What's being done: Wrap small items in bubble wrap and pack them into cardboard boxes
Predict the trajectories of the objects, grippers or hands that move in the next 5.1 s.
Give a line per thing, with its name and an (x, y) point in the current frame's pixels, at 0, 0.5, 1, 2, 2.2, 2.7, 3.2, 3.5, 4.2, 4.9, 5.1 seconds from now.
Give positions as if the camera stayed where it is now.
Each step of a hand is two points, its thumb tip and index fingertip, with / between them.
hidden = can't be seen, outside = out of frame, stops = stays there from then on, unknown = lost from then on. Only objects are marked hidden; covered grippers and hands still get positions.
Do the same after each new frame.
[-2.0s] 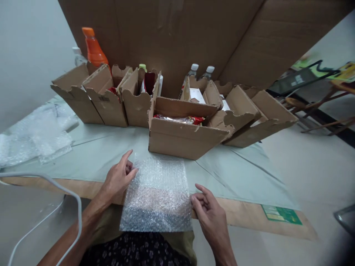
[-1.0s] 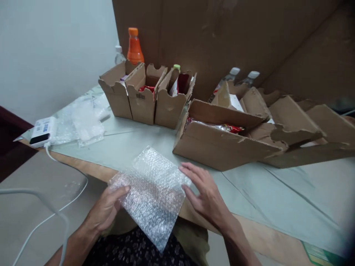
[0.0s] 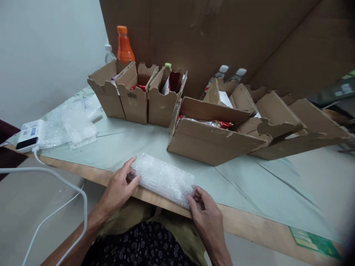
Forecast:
wide bubble wrap sheet: (164, 180) (165, 180) (161, 175) (161, 168) (162, 170) (162, 174) (162, 175) (168, 171) (170, 172) (170, 180) (160, 174)
left hand: (138, 175)/(136, 158) (138, 173)/(136, 173) (136, 167)/(131, 156) (136, 159)/(136, 154) (136, 161)/(135, 160) (139, 168)/(134, 152) (139, 165)/(133, 151) (143, 166)/(140, 149) (144, 167)/(144, 151) (147, 160)/(145, 157) (149, 146)/(148, 141)
right hand: (190, 195)/(190, 189) (187, 182)/(188, 177) (186, 179)/(189, 169) (185, 171)/(184, 167) (181, 169)/(183, 167) (188, 172)/(187, 164) (187, 172)/(187, 167) (191, 166)/(190, 165) (194, 178)/(191, 174) (192, 189)/(195, 173) (172, 198)/(174, 178)

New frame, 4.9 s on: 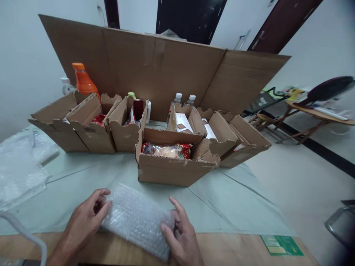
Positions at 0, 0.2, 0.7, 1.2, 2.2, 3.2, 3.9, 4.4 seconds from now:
wide bubble wrap sheet: (139, 219) (127, 215) (123, 212) (122, 210) (122, 224) (129, 243) (173, 221) (202, 147)
left hand: (110, 201)/(109, 195) (112, 181)/(113, 174) (111, 265)/(122, 236) (108, 232)/(111, 212) (105, 232)/(110, 218) (117, 239)/(122, 205) (160, 219)/(162, 183) (147, 169)/(157, 167)
right hand: (164, 224)/(166, 202) (143, 244)/(145, 214) (134, 238)/(132, 227) (134, 227)/(134, 200) (133, 227)/(130, 217) (140, 256)/(142, 207) (183, 227)/(182, 219) (212, 145)/(206, 141)

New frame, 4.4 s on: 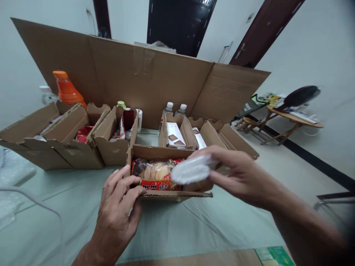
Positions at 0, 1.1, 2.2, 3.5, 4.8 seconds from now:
wide bubble wrap sheet: (191, 170) hidden (167, 200) (150, 156) (153, 130)
cardboard box with cracker pack: (166, 180) (166, 179) (146, 206) (138, 177) (147, 137)
left hand: (134, 194)/(145, 192) (137, 196)/(148, 192) (109, 245)/(83, 214) (145, 247)/(146, 217) (102, 203)/(105, 191)

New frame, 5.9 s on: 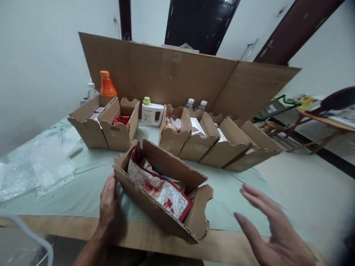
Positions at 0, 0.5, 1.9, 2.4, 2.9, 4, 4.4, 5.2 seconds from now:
cardboard box with red-and-white bag: (161, 192) (172, 175) (184, 160) (185, 157) stops
narrow bubble wrap strip: (52, 166) (52, 166) (52, 166) (52, 166) (52, 166) (90, 186) (119, 212) (127, 197)
left hand: (115, 176)/(121, 168) (136, 175)/(138, 164) (159, 179)/(155, 167) unknown
right hand: (233, 214)/(233, 193) (187, 202)/(196, 176) (194, 174)/(178, 144) (189, 164)/(182, 155) (156, 202)/(150, 199) (89, 196)/(75, 204) (134, 247)/(119, 254) (135, 227)/(128, 228)

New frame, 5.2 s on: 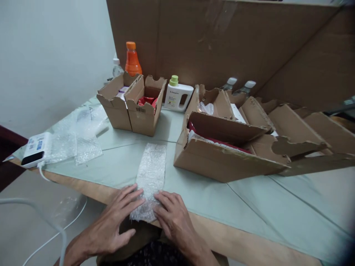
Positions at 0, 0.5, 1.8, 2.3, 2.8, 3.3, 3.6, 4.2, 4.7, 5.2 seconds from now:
narrow bubble wrap strip: (149, 181) (149, 182) (151, 180) (147, 180) (146, 179) (146, 187) (169, 211) (210, 218) (226, 133) (218, 135)
left hand: (127, 226)/(147, 200) (126, 213)/(144, 201) (140, 187)/(144, 178) (138, 195)/(145, 186) (138, 179)/(140, 173) (141, 188)/(136, 170) (162, 210)/(158, 177) (183, 216)/(194, 200) (176, 184)/(180, 180) (179, 185)/(184, 181)
right hand: (157, 211)/(151, 210) (154, 226)/(147, 209) (165, 190)/(160, 184) (155, 192)/(147, 188) (154, 187)/(152, 179) (155, 192)/(150, 189) (169, 222)/(171, 188) (233, 223)/(229, 219) (237, 133)/(232, 131) (227, 135)/(231, 140)

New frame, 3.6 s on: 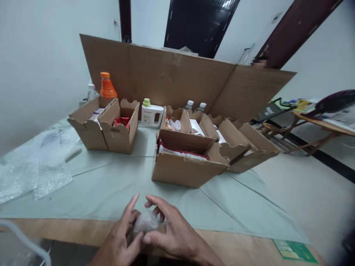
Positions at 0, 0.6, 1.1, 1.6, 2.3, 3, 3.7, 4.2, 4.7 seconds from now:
cardboard box with red-and-white bag: (186, 161) (186, 161) (186, 161) (186, 161) (186, 161) (164, 182) (138, 174) (130, 167) (135, 156)
narrow bubble wrap strip: (144, 225) (179, 221) (184, 143) (180, 146) (181, 148) (161, 171) (131, 165) (124, 163) (129, 152)
left hand: (139, 227)/(133, 193) (158, 227)/(167, 209) (152, 197)/(156, 191) (154, 197)/(159, 192) (153, 196)/(156, 192) (137, 198)/(130, 182) (127, 228)/(110, 202) (133, 229)/(128, 203) (139, 212)/(143, 191)
right hand: (144, 238)/(145, 201) (196, 220)/(191, 217) (193, 143)/(190, 142) (188, 145)/(192, 149) (225, 148)/(218, 146) (192, 202)/(195, 181) (168, 168)/(170, 150) (162, 152)/(159, 140) (162, 155)/(158, 150)

